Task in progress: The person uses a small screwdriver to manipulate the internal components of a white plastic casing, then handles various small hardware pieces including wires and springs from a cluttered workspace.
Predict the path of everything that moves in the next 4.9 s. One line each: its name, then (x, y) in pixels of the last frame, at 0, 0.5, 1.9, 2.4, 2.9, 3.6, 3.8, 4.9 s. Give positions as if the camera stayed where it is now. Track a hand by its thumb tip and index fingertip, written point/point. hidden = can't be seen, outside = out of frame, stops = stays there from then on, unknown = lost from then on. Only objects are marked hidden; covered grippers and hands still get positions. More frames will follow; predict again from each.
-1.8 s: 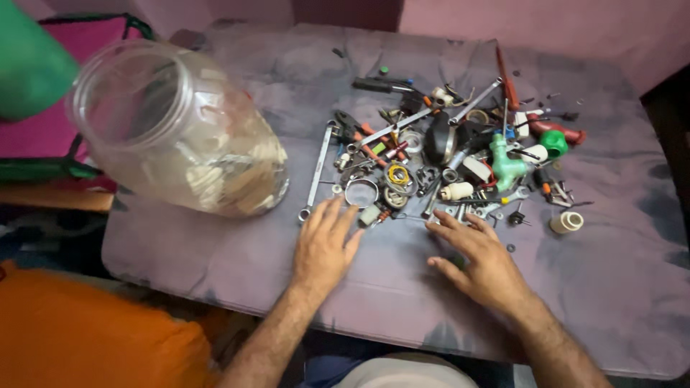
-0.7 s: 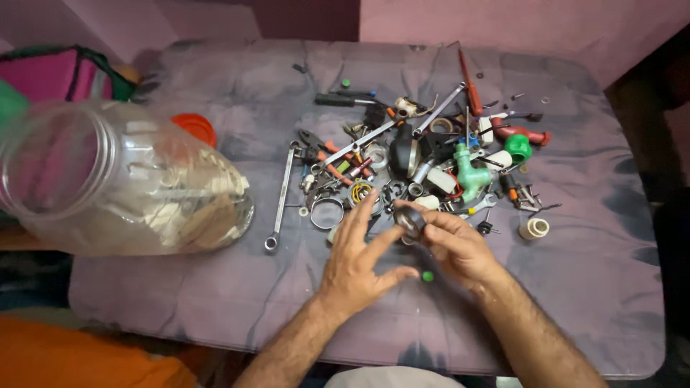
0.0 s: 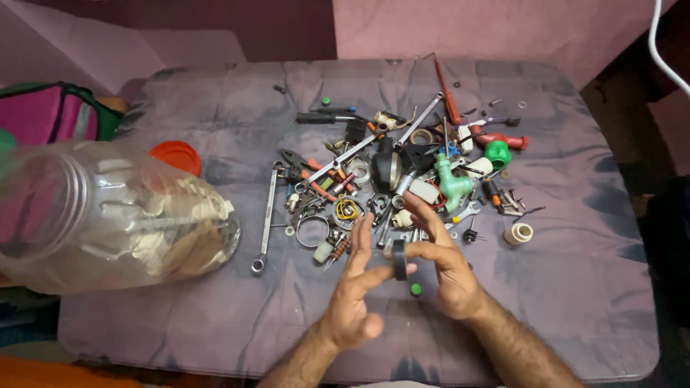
black tape roll: (400, 260) (370, 255) (354, 271) (328, 278) (313, 281) (294, 286) (129, 267) hidden
large clear plastic jar: (116, 218) (116, 218) (116, 218) (116, 218) (116, 218) (116, 218) (116, 218) (157, 165)
yellow wire: (346, 209) (346, 209) (346, 209) (346, 209) (346, 209) (346, 209) (346, 209) (365, 205)
left hand: (376, 323)/(404, 268) (308, 312)/(364, 250) (355, 292)/(339, 251) (280, 328)/(301, 235) (252, 281)/(316, 218) (297, 284)/(302, 265) (140, 263)/(123, 255) (130, 133)/(127, 142)
right hand: (440, 289)/(391, 249) (395, 311)/(362, 248) (369, 285)/(372, 251) (332, 298)/(333, 243) (293, 338)/(301, 231) (347, 237)/(341, 204) (354, 220)/(351, 207) (376, 207)/(368, 198)

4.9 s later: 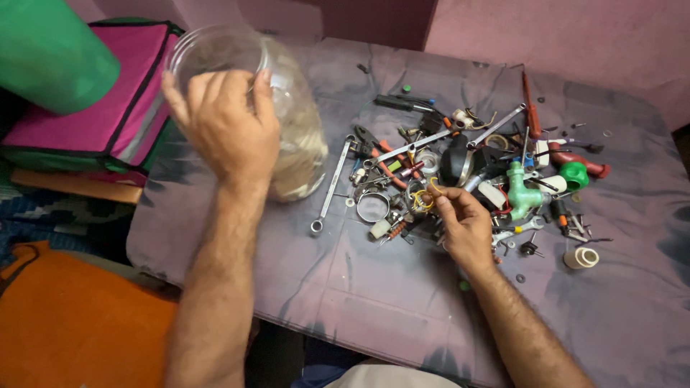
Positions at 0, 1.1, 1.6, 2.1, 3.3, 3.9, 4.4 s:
large clear plastic jar: (264, 113) (279, 93) stops
yellow wire: (426, 196) (456, 196) (493, 212) (466, 223) (449, 248) (421, 255) (417, 251)
coil of gray wire: hidden hidden (417, 197) (419, 214) (402, 242) (377, 254) (372, 248)
left hand: (262, 76)/(255, 84) (440, 222)/(426, 190) (397, 194)/(405, 189) (396, 208)/(406, 210) (385, 236)/(379, 214) (391, 283)/(369, 220) (385, 271)/(367, 220)
right hand: (441, 198)/(434, 189) (477, 193)/(469, 189) (499, 195)/(488, 196) (441, 213)/(439, 221) (421, 239)/(417, 245) (396, 249)/(396, 257) (395, 244)/(388, 244)

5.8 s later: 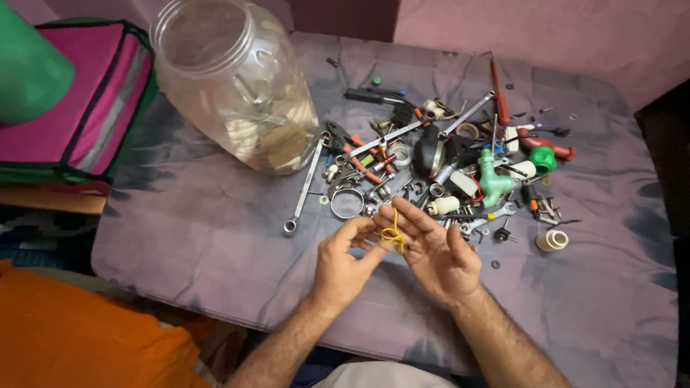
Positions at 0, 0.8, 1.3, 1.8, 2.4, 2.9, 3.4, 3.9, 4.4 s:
yellow wire: (392, 234) (399, 247) (394, 246) (409, 273) (391, 263) (433, 248) (452, 241) (474, 272) (414, 233)
left hand: (387, 243)/(378, 224) (380, 229)/(381, 235) (361, 217)/(367, 225) (402, 254)/(400, 259) (373, 251)/(368, 244) (358, 236)/(360, 224) (350, 231)/(347, 225) (356, 288)/(352, 296) (292, 176)/(307, 176)
right hand: (456, 223)/(396, 202) (415, 251)/(412, 243) (492, 237)/(479, 234) (419, 278)/(420, 262) (458, 280)/(448, 290) (515, 268)/(519, 264) (578, 249)/(572, 251) (612, 243)/(608, 250) (521, 288)/(516, 289)

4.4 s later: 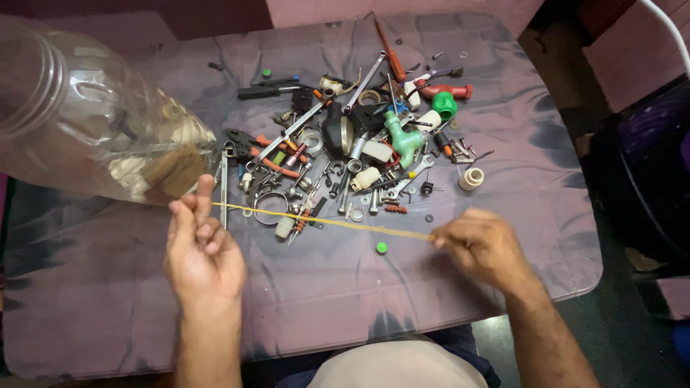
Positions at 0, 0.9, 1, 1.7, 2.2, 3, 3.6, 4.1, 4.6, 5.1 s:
yellow wire: (323, 221) (383, 254) (374, 243) (328, 228) (352, 252) (351, 240) (366, 250) (366, 257) (353, 238) (391, 216)
left hand: (171, 206)/(188, 200) (359, 309)/(365, 322) (346, 299)/(348, 315) (289, 213)/(297, 204) (346, 263)/(347, 250) (326, 255)/(324, 250) (345, 271)/(347, 266) (344, 272)/(347, 270) (298, 244)/(316, 248) (269, 240)/(286, 241)
right hand: (440, 237)/(437, 239) (417, 171)/(406, 166) (408, 183)/(400, 172) (358, 248)/(357, 238) (374, 263)/(370, 255) (414, 212)/(409, 216) (404, 223)/(402, 204) (414, 217)/(410, 218) (438, 198)/(432, 199) (532, 173)/(528, 176)

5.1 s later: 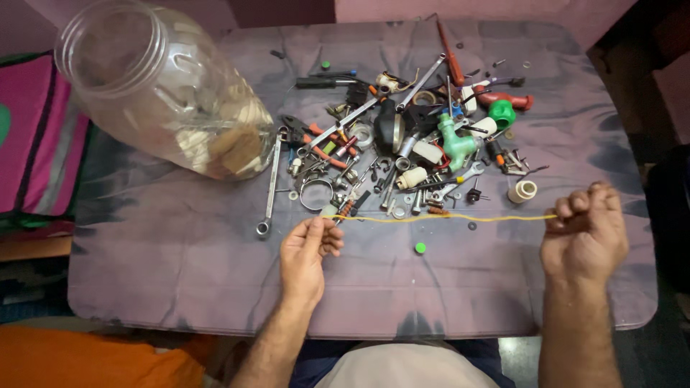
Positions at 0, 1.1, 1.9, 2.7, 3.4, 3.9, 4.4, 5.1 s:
yellow wire: (437, 217) (357, 296) (334, 274) (284, 228) stops
white plastic switch casing: (469, 98) (469, 98) (469, 98) (469, 98) (496, 83) (397, 222) (382, 222) (367, 221)
left hand: (315, 222)/(331, 226) (283, 217)/(297, 215) (288, 217)/(295, 214) (388, 229)/(391, 219) (380, 222)/(372, 212) (392, 237)/(385, 215) (379, 225)/(380, 208) (356, 221)/(369, 204)
right hand: (601, 192)/(596, 194) outside (428, 290)/(418, 286) (501, 109)/(503, 100) (482, 92)/(501, 85) (398, 240)/(409, 218) (433, 229)/(429, 215) (428, 191)/(429, 181)

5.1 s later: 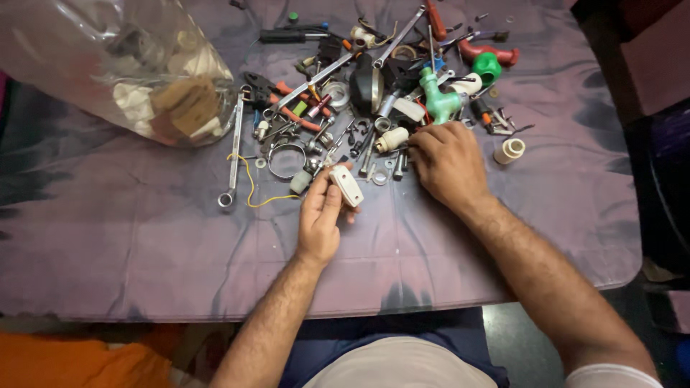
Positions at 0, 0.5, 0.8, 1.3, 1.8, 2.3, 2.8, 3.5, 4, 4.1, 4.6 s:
white plastic switch casing: (346, 185) (347, 177) (352, 176) stops
small black screwdriver with yellow end: (410, 150) (378, 196) (376, 194) (390, 195) (393, 195) (383, 196) (379, 198) stops
left hand: (334, 185)/(348, 167) (328, 180)/(345, 165) (334, 182)/(348, 166) (334, 182)/(345, 165) (339, 184)/(346, 165) (353, 190)/(353, 173) (351, 187)/(355, 175) (348, 185)/(353, 175) stops
right hand: (412, 151)/(412, 140) (389, 204)/(385, 190) (386, 201)/(384, 188) (390, 196)/(389, 186) (388, 197)/(389, 185) (388, 199)/(390, 193) (384, 210)/(388, 196) (382, 207)/(382, 195) (383, 207)/(383, 193) stops

